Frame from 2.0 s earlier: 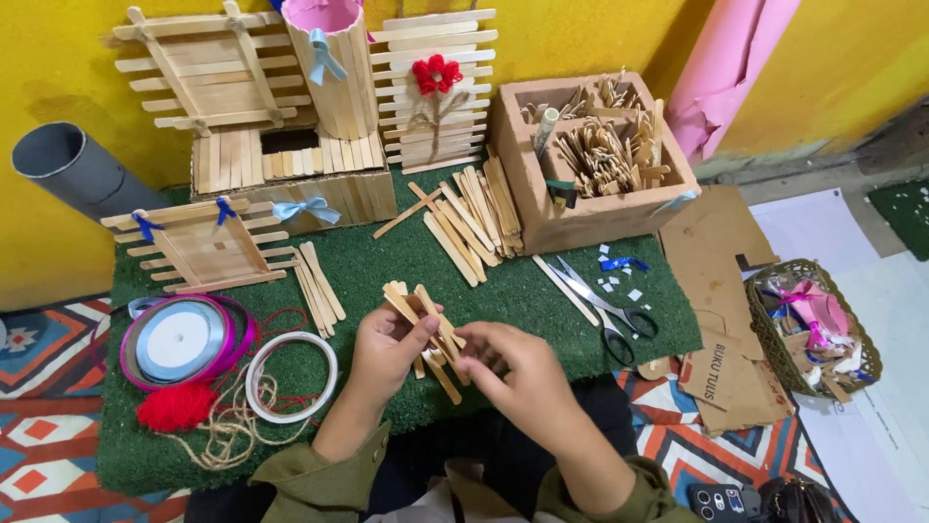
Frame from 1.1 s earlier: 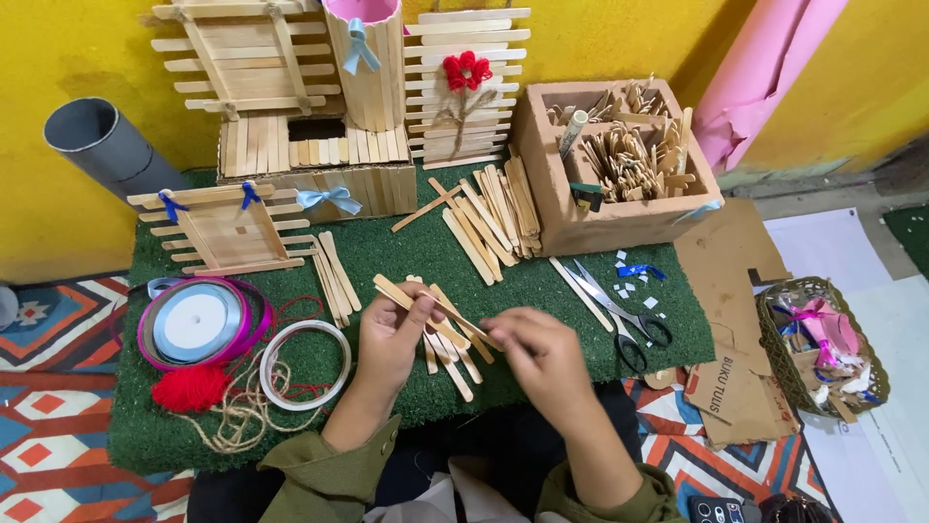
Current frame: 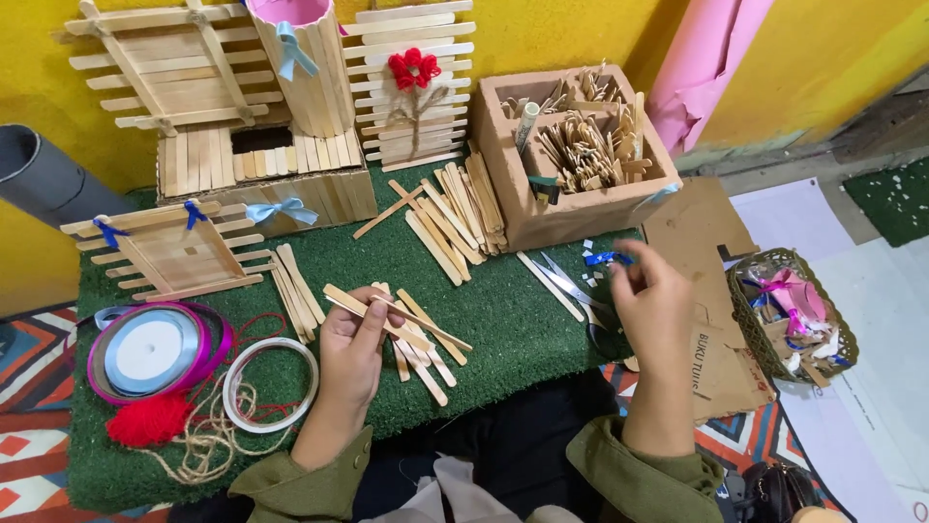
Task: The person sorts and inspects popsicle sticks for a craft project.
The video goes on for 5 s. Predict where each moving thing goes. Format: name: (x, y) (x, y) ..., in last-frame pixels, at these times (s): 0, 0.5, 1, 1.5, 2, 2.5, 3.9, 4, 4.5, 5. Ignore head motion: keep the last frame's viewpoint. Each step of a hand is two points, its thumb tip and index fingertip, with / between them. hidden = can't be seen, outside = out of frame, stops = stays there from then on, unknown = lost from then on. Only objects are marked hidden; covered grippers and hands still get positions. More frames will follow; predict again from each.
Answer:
right hand: (614, 273)/(615, 248) (609, 275)/(611, 262) (611, 274)/(621, 286) (611, 285)/(612, 248) (611, 279)/(599, 275) (614, 284)/(585, 267) (613, 282)/(617, 270) (614, 287)/(613, 277) (612, 288)/(619, 266) (622, 291)/(628, 289)

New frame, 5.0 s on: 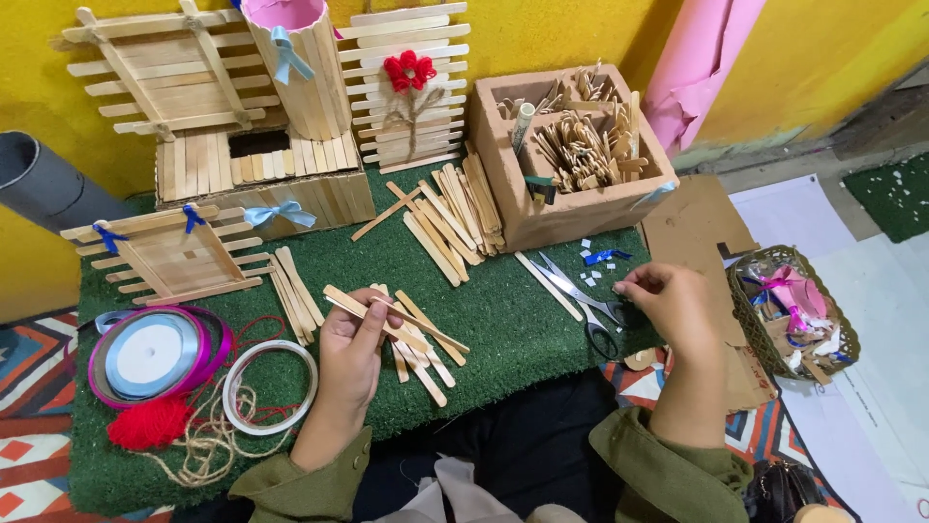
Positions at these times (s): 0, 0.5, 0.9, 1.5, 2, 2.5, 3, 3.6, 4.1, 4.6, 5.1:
left hand: (382, 303)/(385, 300) (381, 303)/(385, 300) (380, 303)/(386, 300) (380, 303)/(385, 300) (381, 304)/(386, 301) (380, 303)/(385, 300) (388, 305)/(393, 301) (397, 308)/(402, 304) (384, 305)/(396, 283) (415, 322)/(419, 296) (417, 322)/(421, 296)
right hand: (621, 291)/(627, 289) (625, 291)/(627, 290) (628, 283)/(626, 281) (640, 287)/(629, 283) (639, 289)/(633, 283) (670, 316)/(651, 297) (499, 337)/(488, 313) (437, 330)/(439, 323) (454, 344)/(459, 344) (436, 342)/(433, 335) (438, 346)/(433, 339)

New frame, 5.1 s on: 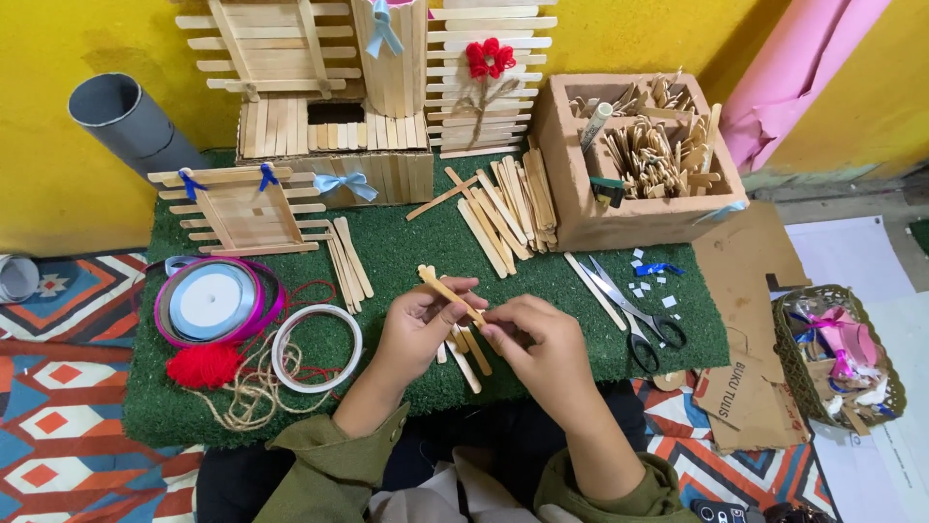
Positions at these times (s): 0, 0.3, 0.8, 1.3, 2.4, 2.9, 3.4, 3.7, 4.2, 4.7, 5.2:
left hand: (468, 304)/(475, 279) (469, 307)/(470, 281) (477, 311)/(476, 289) (473, 305)/(471, 284) (458, 303)/(462, 277) (467, 301)/(468, 281) (468, 304)/(471, 286) (461, 296)/(462, 279) (454, 290)/(456, 277) (451, 288)/(453, 277) (434, 279)/(449, 277)
right hand: (488, 330)/(483, 322) (490, 330)/(486, 326) (491, 331)/(492, 323) (501, 322)/(505, 319) (482, 326)/(488, 322) (488, 327)/(495, 319) (489, 328)/(496, 321) (482, 330)/(488, 321) (492, 323)/(497, 314) (496, 318)/(491, 309) (502, 303)/(503, 299)

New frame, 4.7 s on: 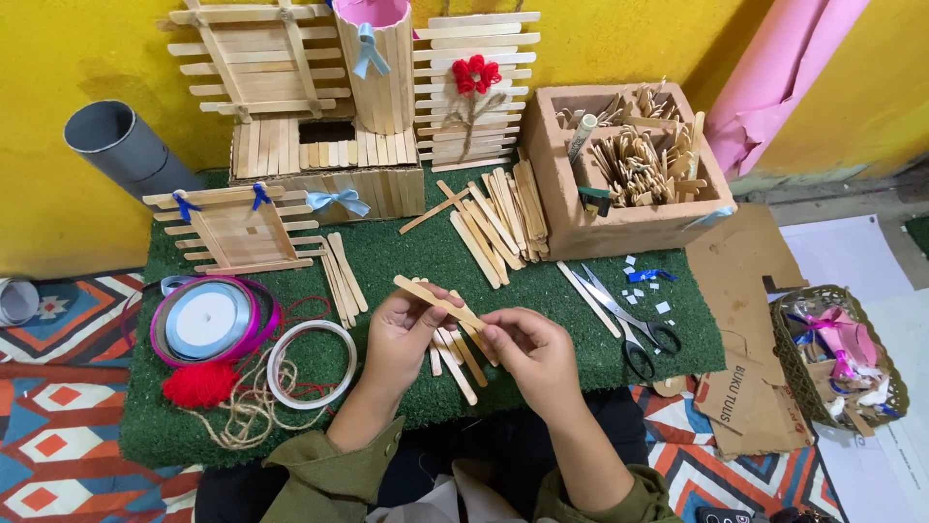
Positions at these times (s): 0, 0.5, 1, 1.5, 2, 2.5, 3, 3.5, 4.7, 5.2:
small stack of popsicle sticks: (440, 302) (448, 305) (452, 304) (453, 311) (453, 319) (466, 322) (463, 348) stops
loose handful of popsicle sticks: (479, 247) (479, 247) (479, 247) (479, 247) (479, 247) (479, 247) (479, 247) (475, 245) (472, 280) (482, 281)
left hand: (442, 305)/(444, 294) (425, 296)/(439, 295) (414, 293)/(440, 295) (409, 289)/(428, 291) (443, 314)/(443, 303) (410, 309)/(379, 264) (442, 329)/(419, 277) (448, 333)/(423, 275) (409, 299)/(424, 298) (410, 300)/(424, 296)
right hand: (487, 332)/(482, 325) (492, 318)/(494, 314) (497, 314)/(496, 311) (486, 328)/(483, 312) (481, 346)/(475, 331) (481, 340)/(497, 351) (476, 333)/(478, 332) (497, 267)/(499, 266) (488, 324)/(489, 304) (511, 313)/(517, 305)

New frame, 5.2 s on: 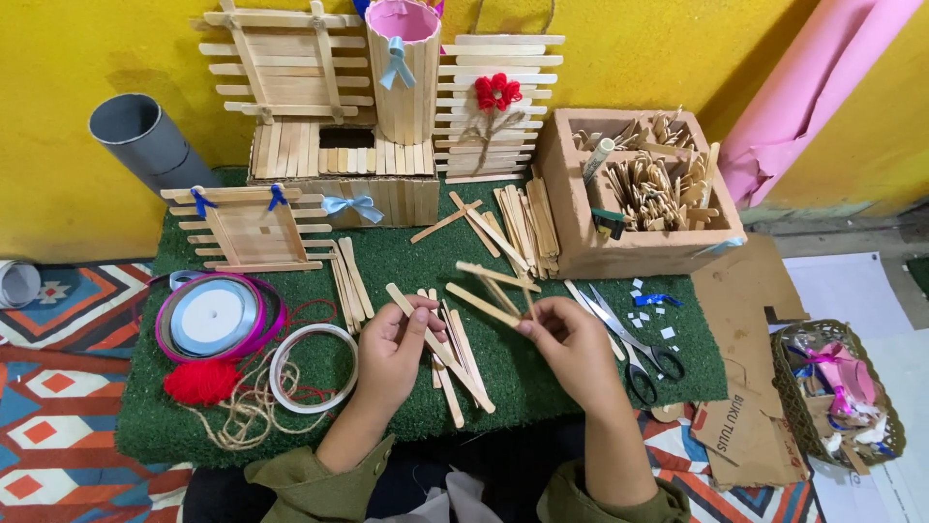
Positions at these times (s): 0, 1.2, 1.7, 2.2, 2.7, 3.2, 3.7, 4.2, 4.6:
single popsicle stick: (421, 323) (458, 283) (455, 273) stops
loose handful of popsicle sticks: (493, 295) (556, 290) (551, 295) (543, 299) (554, 302) (543, 297) (545, 305) (532, 295) (527, 298)
left hand: (422, 309)/(436, 306) (539, 312)/(523, 276) (507, 276)/(501, 268) (500, 279)/(492, 271) (490, 271)/(484, 269) (530, 310)/(515, 299) (509, 291)/(501, 291) (522, 307)/(510, 301) (528, 307)/(516, 310)
right hand: (519, 329)/(526, 321) (542, 311)/(550, 315) (559, 310)/(561, 309) (559, 315)/(560, 316) (576, 318)/(572, 317) (540, 324)/(538, 315) (575, 319)/(570, 325) (555, 310)/(542, 309) (519, 325)/(525, 318)

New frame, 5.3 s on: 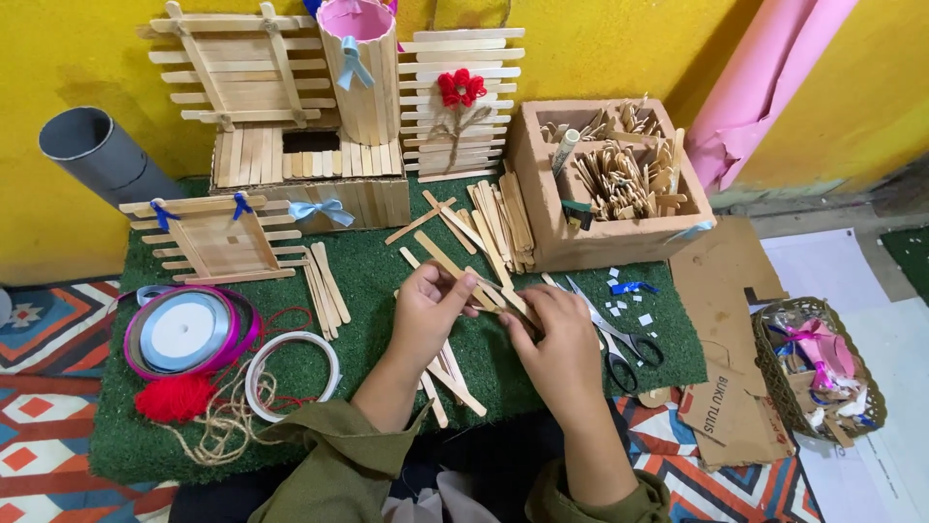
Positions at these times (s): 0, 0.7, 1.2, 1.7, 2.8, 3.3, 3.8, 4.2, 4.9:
left hand: (471, 276)/(464, 283) (470, 276)/(478, 272) (384, 258)/(402, 253) (362, 262)/(366, 250) (467, 277)/(460, 267) (442, 261)/(440, 259) (454, 263)/(452, 257) (475, 277)/(467, 256) (487, 288)/(485, 266)
right hand: (504, 316)/(517, 297) (516, 312)/(510, 296) (521, 307)/(518, 294) (528, 315)/(518, 306) (534, 332)/(534, 325) (539, 323)/(540, 318) (542, 306)/(530, 301) (530, 309)/(531, 303) (494, 310)/(493, 301)

